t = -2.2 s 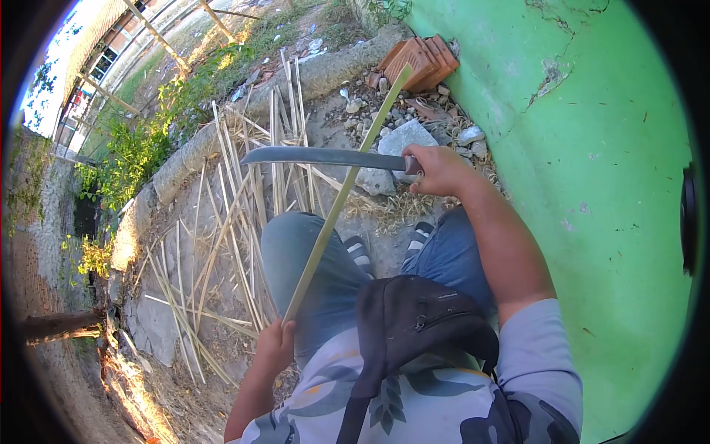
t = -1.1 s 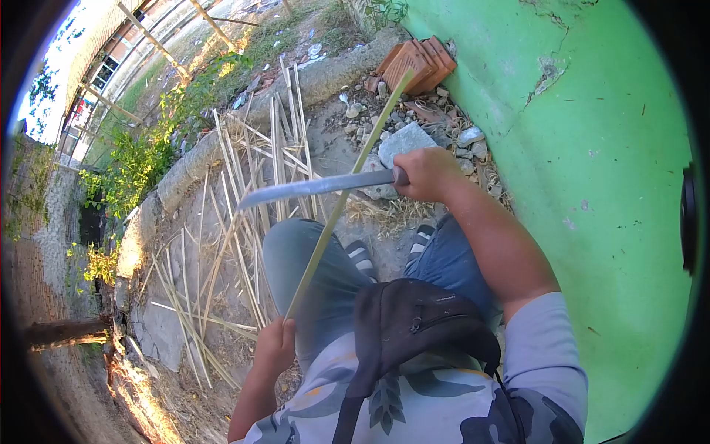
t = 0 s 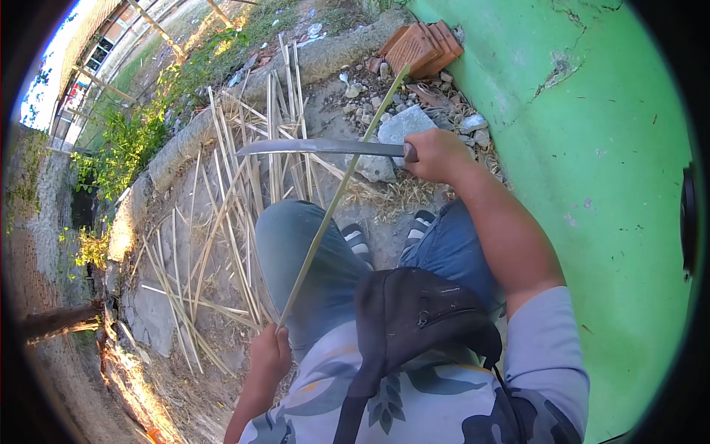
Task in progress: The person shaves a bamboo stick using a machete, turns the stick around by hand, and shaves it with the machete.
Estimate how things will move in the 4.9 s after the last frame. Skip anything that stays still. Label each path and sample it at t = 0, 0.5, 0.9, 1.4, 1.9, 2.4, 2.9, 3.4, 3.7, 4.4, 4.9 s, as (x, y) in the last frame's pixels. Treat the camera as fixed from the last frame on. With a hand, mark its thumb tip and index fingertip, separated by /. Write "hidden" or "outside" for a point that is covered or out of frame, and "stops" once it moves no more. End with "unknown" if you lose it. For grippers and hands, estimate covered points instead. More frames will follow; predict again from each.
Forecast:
machete: (326, 145) (315, 177) (311, 180) (319, 164) (342, 127) (327, 138) (327, 133) (324, 137) (342, 110) (322, 145) (337, 123)
bamboo stick: (338, 196) (336, 196) (335, 195) (341, 198) (341, 199) (337, 196) (338, 191) (340, 185) (339, 185) (340, 178) (343, 180)
left hand: (284, 329)/(282, 337) (287, 330)/(284, 334) (290, 330)/(286, 331) (288, 325)/(283, 328) (286, 328)/(281, 331) (287, 323)/(283, 327) stops
right hand: (410, 160)/(414, 153) (399, 170)/(402, 167) (399, 169)/(402, 166) (404, 160)/(405, 157) (408, 154)/(410, 153) (408, 154)/(410, 157) (411, 152)/(413, 151) (412, 153)/(414, 151) (422, 139)/(423, 137) (416, 153)/(417, 151) (426, 145)/(426, 142)

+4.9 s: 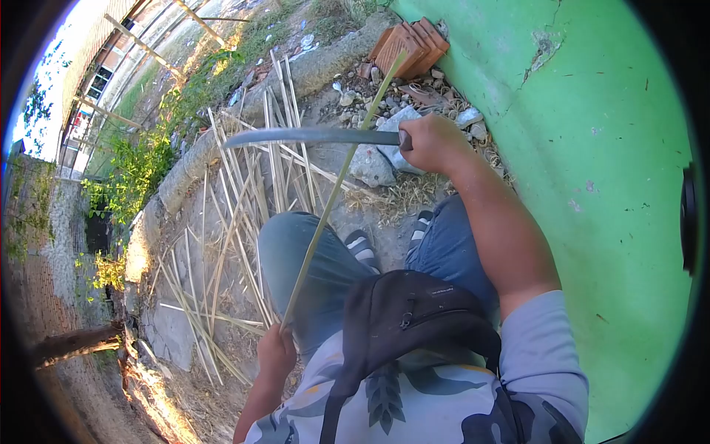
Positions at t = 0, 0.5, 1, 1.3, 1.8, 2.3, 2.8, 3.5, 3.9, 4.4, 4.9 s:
machete: (319, 135) (319, 167) (324, 126) (315, 155) (319, 161) (321, 151) (327, 139) (375, 78) (352, 108) (358, 103) (315, 160)
bamboo stick: (336, 189) (329, 219) (329, 218) (332, 213) (335, 218) (334, 215) (336, 212) (336, 223) (339, 214) (340, 218) (330, 183)
left hand: (287, 328)/(285, 332) (284, 355)/(284, 360) (284, 352)/(283, 354) (286, 351)/(285, 351) (284, 351)/(282, 347) (285, 350)/(283, 349) (285, 349)/(283, 346) (281, 348)/(279, 345) (282, 347)/(282, 342) (284, 349)/(281, 344) (284, 320)/(285, 325)
right hand: (408, 146)/(409, 143) (403, 158)/(403, 157) (404, 152)/(405, 151) (406, 161)/(407, 158) (406, 158)/(408, 156) (411, 150)/(412, 147) (417, 141)/(418, 139) (437, 126)/(438, 123) (434, 134)/(434, 129) (432, 138)/(433, 136) (402, 157)/(404, 155)

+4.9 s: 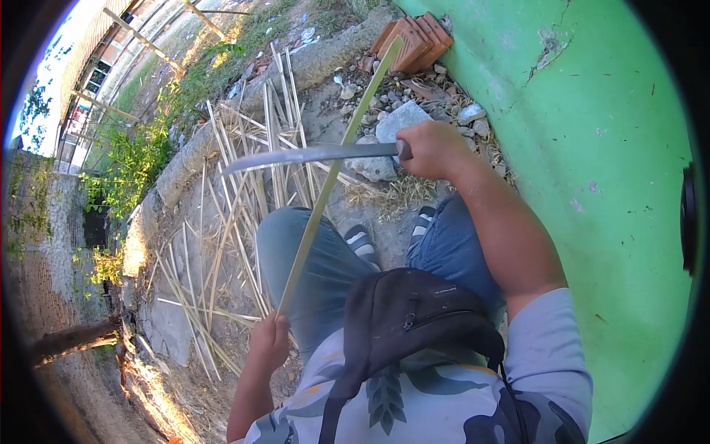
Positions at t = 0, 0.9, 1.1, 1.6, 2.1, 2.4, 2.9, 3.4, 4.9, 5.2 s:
machete: (317, 153) (290, 208) (303, 158) (300, 166) (295, 188) (317, 135) (297, 146) (284, 190) (286, 187) (292, 197)
bamboo stick: (332, 178) (341, 161) (332, 164) (340, 167) (343, 168) (346, 171) (336, 160) (333, 158) (326, 148) (327, 166)
left hand: (284, 317)/(285, 323) (295, 278)/(293, 291) (295, 276)/(293, 289) (297, 280)/(293, 289) (298, 279)/(295, 290) (297, 280)/(292, 288) (292, 278)/(293, 288) (304, 287)/(305, 286) (302, 277)/(286, 286) (281, 288)/(272, 279)
right hand: (407, 152)/(409, 150) (375, 189)/(378, 185) (382, 166)/(386, 166) (378, 172)/(380, 173) (374, 178)/(379, 175) (388, 164)/(386, 160) (377, 168)/(378, 163) (371, 181)/(375, 173) (375, 177)/(378, 166) (373, 182)/(376, 175)

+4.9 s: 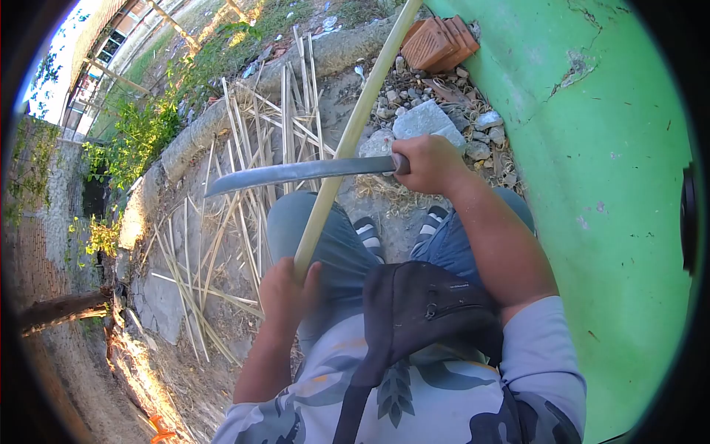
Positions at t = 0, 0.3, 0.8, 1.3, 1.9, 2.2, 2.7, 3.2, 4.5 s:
machete: (307, 170) (312, 181) (318, 153) (303, 184) (317, 152) (322, 152) (323, 140) (356, 94) (317, 159)
bamboo stick: (352, 135) (350, 154) (349, 166) (349, 164) (349, 171) (351, 172) (356, 167) (356, 171) (304, 187)
left hand: (314, 264)/(296, 271) (291, 273)/(282, 263) (292, 278)/(281, 266) (293, 282)/(283, 267) (296, 283)/(289, 270) (296, 286)/(289, 273) (300, 283)/(287, 267) (305, 288)/(287, 269) (290, 320)/(283, 321)
right hand: (399, 171)/(403, 160) (396, 175)/(399, 168) (395, 166)/(399, 166) (388, 183)/(391, 182) (395, 170)/(398, 167) (399, 170)/(399, 165) (399, 168)/(403, 164) (416, 143)/(419, 139) (402, 164)/(406, 163)

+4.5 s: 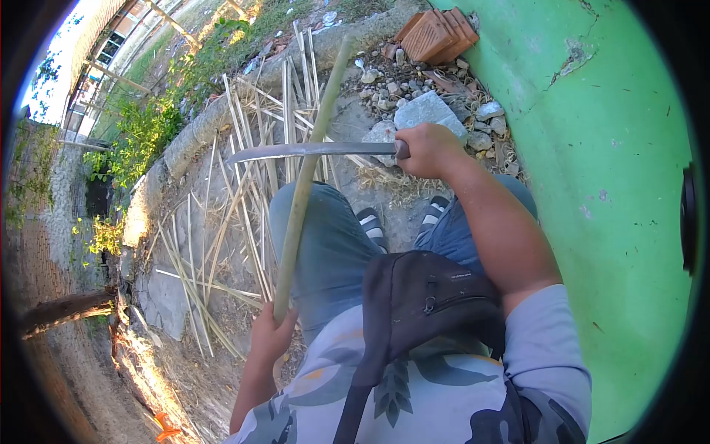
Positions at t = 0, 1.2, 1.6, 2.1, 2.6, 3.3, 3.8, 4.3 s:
machete: (317, 148) (313, 144) (306, 159) (297, 170) (303, 178) (311, 155) (314, 173) (312, 179)
bamboo stick: (305, 176) (343, 161) (344, 162) (346, 161) (351, 157) (357, 160) stops
left hand: (292, 309)/(285, 311) (310, 292)/(305, 302) (306, 290)/(301, 298) (308, 293)/(298, 303) (298, 290)/(299, 303) stops
right hand: (402, 151)/(406, 150) (396, 154)/(401, 154) (391, 171)/(393, 168) (383, 169)/(387, 170) (388, 169)/(390, 170) (397, 168)/(397, 164) stops

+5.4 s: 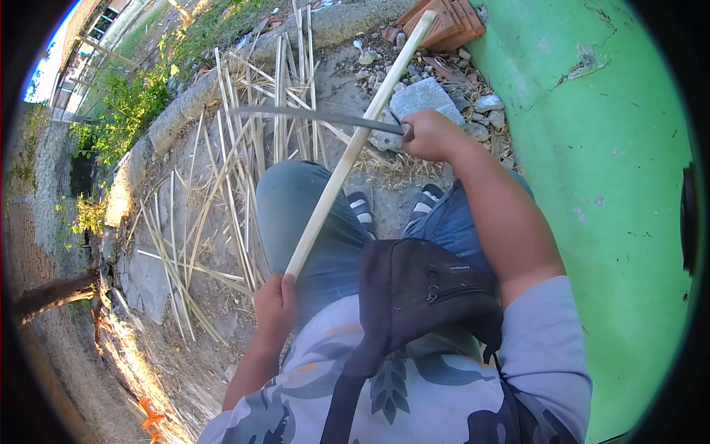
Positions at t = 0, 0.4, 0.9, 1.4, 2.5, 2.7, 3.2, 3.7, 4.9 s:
machete: (323, 115) (308, 168) (314, 149) (311, 122) (297, 129) (311, 108) (333, 68) (331, 74) outside
bamboo stick: (355, 144) (361, 140) (360, 142) (354, 139) (349, 129) (350, 133) (352, 127) (351, 124) (164, 12)
left hand: (289, 276)/(287, 288) (289, 274)/(288, 285) (287, 273)/(286, 286) (287, 281)/(288, 295) (283, 279)/(285, 293) (285, 277)/(286, 292) (283, 277)/(286, 289) (279, 275)/(285, 289) (281, 98)/(265, 95)
right hand: (405, 136)/(409, 137) (402, 156)/(402, 155) (405, 149)/(407, 147) (403, 142)/(404, 140) (396, 141)/(398, 142) (400, 134)/(403, 133) (409, 122)/(413, 120) (412, 120)/(419, 109) (369, 134)/(384, 123)

